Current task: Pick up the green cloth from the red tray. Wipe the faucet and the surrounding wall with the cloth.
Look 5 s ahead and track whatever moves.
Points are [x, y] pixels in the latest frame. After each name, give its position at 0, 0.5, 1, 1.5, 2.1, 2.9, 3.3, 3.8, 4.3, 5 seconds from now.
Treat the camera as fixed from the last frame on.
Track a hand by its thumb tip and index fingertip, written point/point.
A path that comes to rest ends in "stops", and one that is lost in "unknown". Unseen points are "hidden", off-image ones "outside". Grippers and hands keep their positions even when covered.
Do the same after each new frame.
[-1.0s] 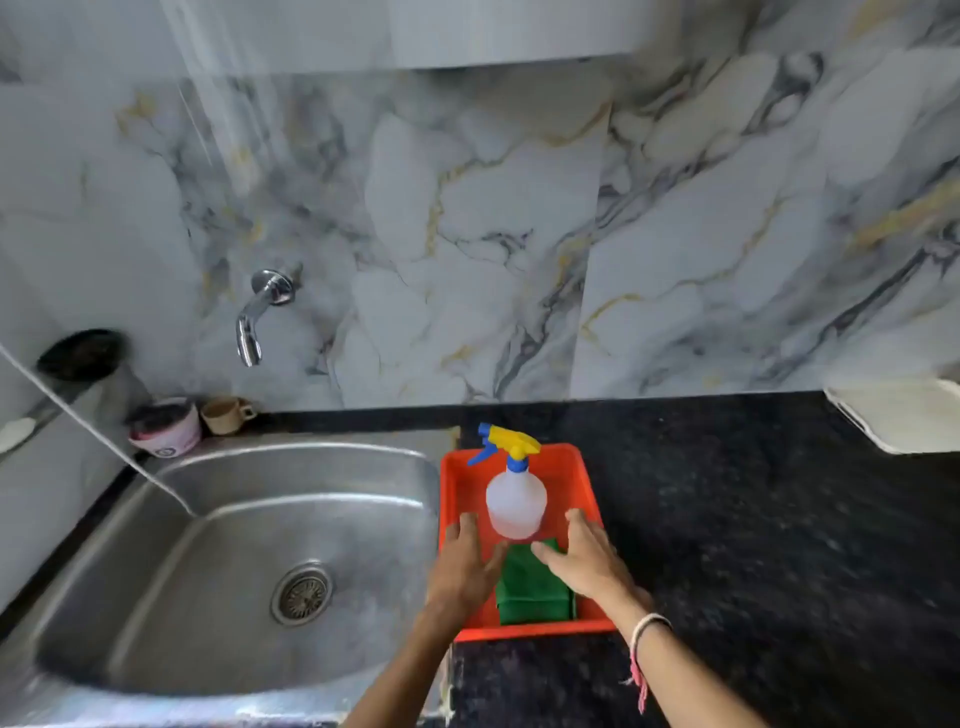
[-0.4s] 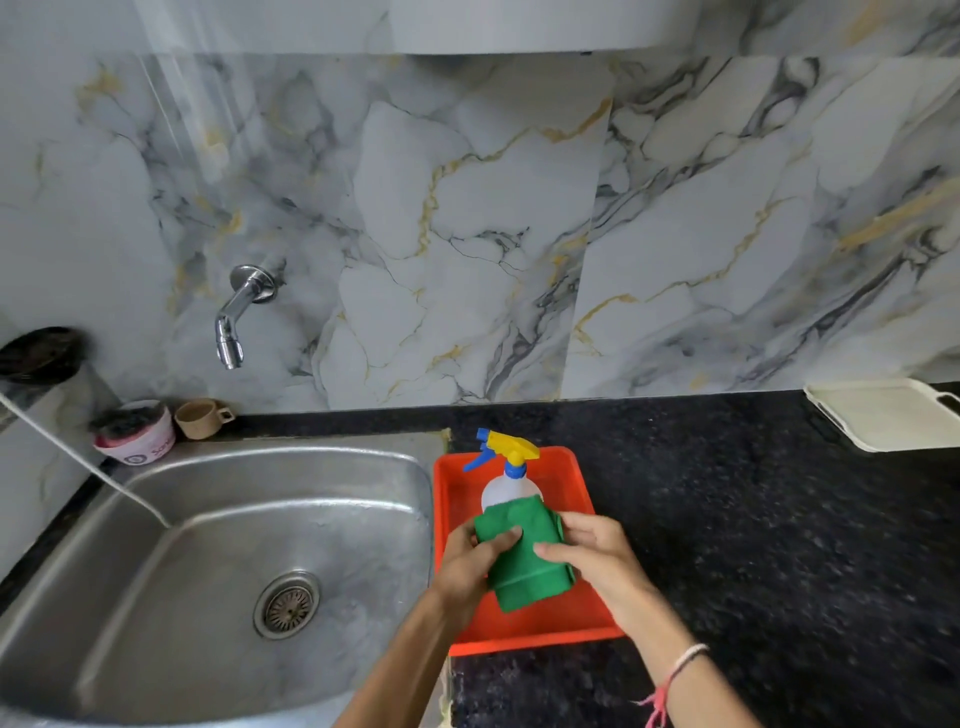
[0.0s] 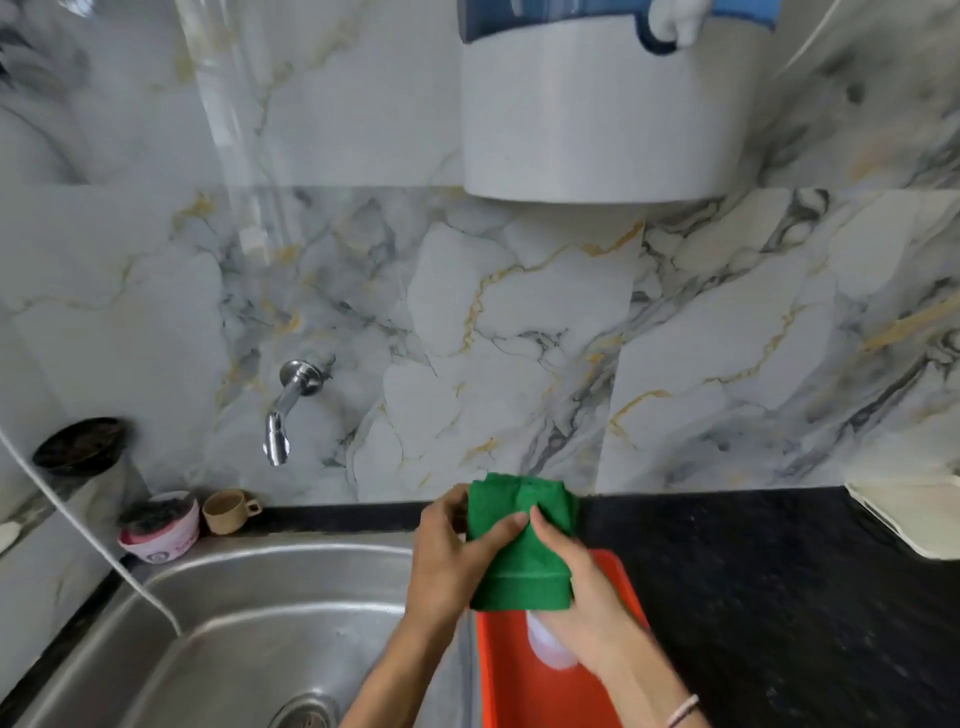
green cloth: [521, 543] [362, 451] [289, 328] [285, 382] [287, 431] [270, 380] [259, 393] [279, 404] [317, 481] [276, 443]
left hand: [524, 519]/[508, 509] [246, 372]/[226, 344] [253, 295]/[226, 256] [250, 337]/[222, 303] stops
right hand: [517, 514]/[491, 516] [361, 431]/[353, 438] [314, 350]/[284, 307] [296, 398]/[268, 373] [290, 427]/[284, 426] [281, 395]/[274, 374] [215, 405]/[259, 407] [257, 427]/[271, 400] [332, 461]/[317, 449] [282, 402]/[254, 435]

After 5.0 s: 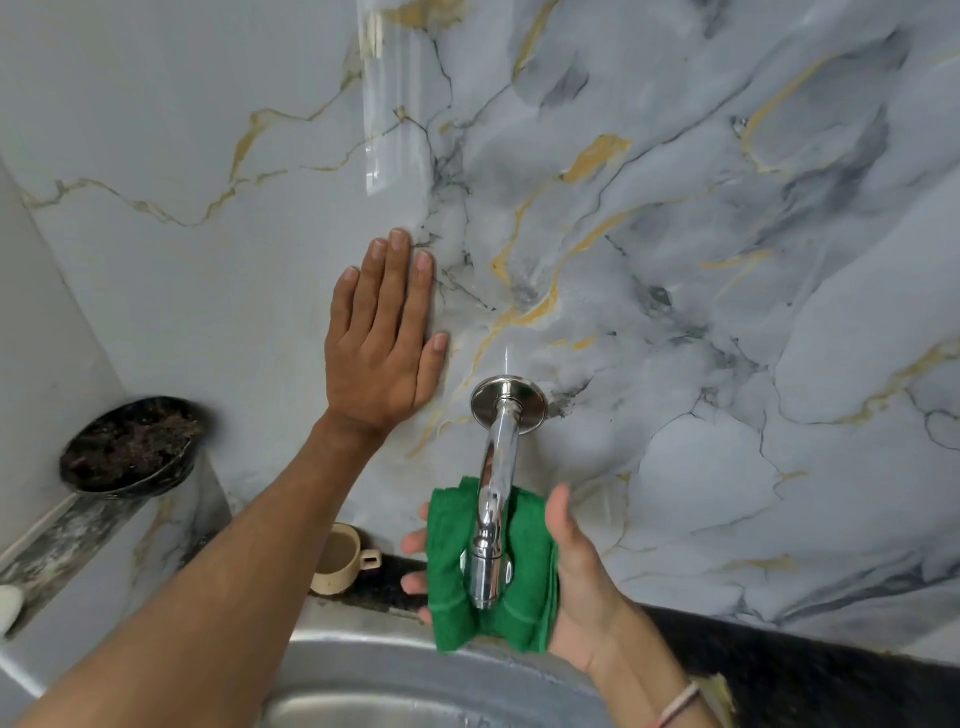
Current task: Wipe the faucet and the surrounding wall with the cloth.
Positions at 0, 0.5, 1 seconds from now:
green cloth: [492, 567] [472, 455] outside
left hand: [432, 325]/[412, 249] [434, 325]/[412, 249] [479, 438]/[449, 389]
right hand: [514, 482]/[423, 504] [439, 471]/[474, 391] outside/[514, 710]

